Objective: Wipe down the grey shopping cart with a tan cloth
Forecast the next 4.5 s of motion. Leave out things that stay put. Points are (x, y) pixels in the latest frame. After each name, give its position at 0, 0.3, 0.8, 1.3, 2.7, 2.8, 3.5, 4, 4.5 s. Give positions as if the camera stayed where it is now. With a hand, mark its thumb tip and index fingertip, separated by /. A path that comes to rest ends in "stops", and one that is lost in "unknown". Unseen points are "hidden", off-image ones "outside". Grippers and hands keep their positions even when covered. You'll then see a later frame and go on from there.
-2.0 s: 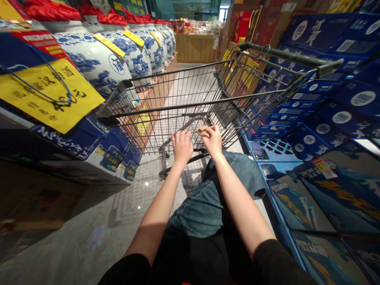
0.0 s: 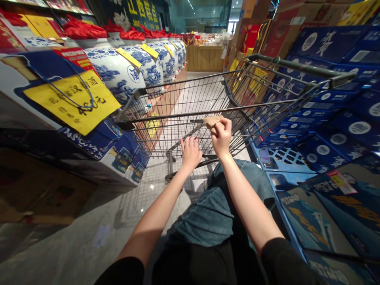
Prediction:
tan cloth: (211, 122) (227, 118) (213, 125) (209, 134) (215, 135) (213, 137) (217, 130) (213, 132) (208, 140)
right hand: (215, 130)/(212, 128) (227, 126)/(226, 123) (214, 134)/(210, 133) (210, 138)/(207, 139) (217, 139)/(215, 138) (215, 141)/(213, 140) (217, 137)/(215, 136) (214, 139)/(211, 137) (206, 146)/(206, 140)

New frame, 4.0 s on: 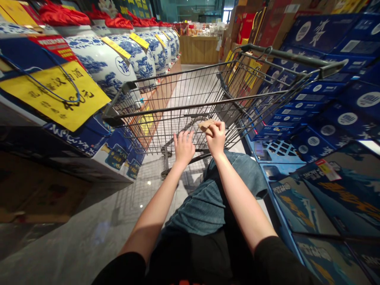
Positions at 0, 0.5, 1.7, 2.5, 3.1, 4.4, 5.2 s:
tan cloth: (207, 125) (202, 133) (183, 144) (184, 140) (194, 141) (195, 142) (173, 150)
left hand: (191, 143)/(193, 132) (194, 144)/(195, 131) (180, 148)/(185, 143) (181, 144)/(187, 140) (190, 144)/(196, 140) (187, 145)/(195, 141) (169, 153)/(175, 148)
right hand: (207, 132)/(204, 130) (200, 139)/(200, 134) (196, 144)/(191, 133) (200, 145)/(193, 130) (206, 145)/(201, 134) (200, 155)/(197, 141) (199, 155)/(197, 141)

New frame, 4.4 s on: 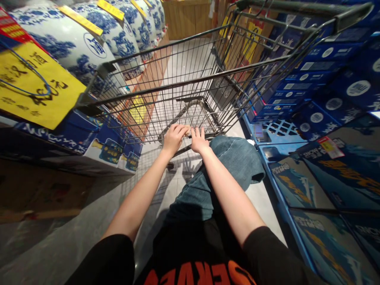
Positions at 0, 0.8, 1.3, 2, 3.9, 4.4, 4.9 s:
tan cloth: (188, 131) (167, 141) (156, 141) (153, 141) (139, 143) (149, 142) hidden
left hand: (180, 135)/(188, 130) (163, 144)/(168, 139) (151, 144)/(154, 138) (152, 146)/(153, 140) (137, 145)/(134, 142) (151, 145)/(148, 141) unknown
right hand: (194, 143)/(191, 129) (194, 144)/(191, 129) (190, 145)/(191, 129) (179, 146)/(175, 131) unknown

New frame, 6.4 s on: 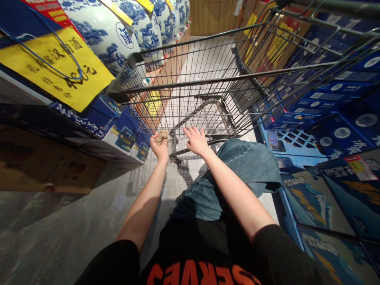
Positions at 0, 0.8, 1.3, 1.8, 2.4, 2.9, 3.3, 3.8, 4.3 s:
tan cloth: (161, 137) (173, 138) (180, 139) (181, 142) (172, 131) (180, 135) (182, 134) (189, 130) (188, 132)
right hand: (189, 142)/(183, 129) (189, 142)/(183, 129) (185, 146)/(182, 129) (185, 144)/(181, 133) (186, 142)/(183, 125) (187, 143)/(183, 126) (190, 134)/(187, 127) (183, 134)/(185, 124) (190, 140)/(184, 137)

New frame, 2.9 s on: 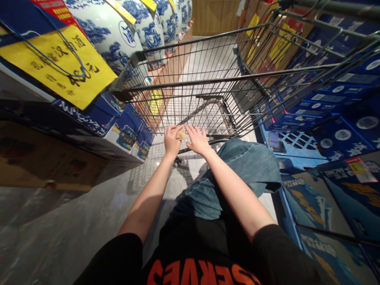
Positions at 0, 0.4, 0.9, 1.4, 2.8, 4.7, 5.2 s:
tan cloth: (181, 135) (183, 134) (190, 130) (188, 132) (196, 135) (207, 134) (208, 134)
left hand: (178, 137)/(182, 129) (181, 136)/(184, 127) (191, 140)/(182, 119) (177, 134)/(179, 123) (181, 139)/(179, 127) stops
right hand: (188, 143)/(184, 126) (191, 134)/(188, 127) (184, 134)/(185, 123) (191, 140)/(185, 137) (198, 138)/(196, 134) (208, 136)/(207, 133) unknown

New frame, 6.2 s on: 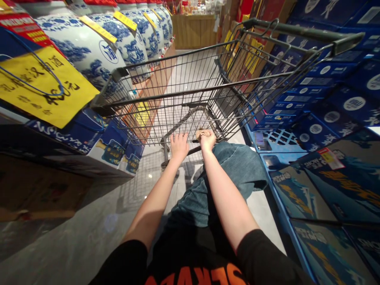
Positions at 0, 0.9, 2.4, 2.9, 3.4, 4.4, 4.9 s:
tan cloth: (202, 133) (206, 127) (207, 131) hidden hidden (215, 126) (209, 127)
grey wire shopping cart: (201, 93) (201, 93) (201, 93) (201, 93) (201, 97) (200, 96) (194, 97)
left hand: (186, 144)/(187, 134) (187, 144)/(188, 135) (187, 143)/(187, 135) (191, 134)/(192, 127) (206, 130)/(209, 120) (192, 133)/(195, 123) (187, 134)/(189, 125)

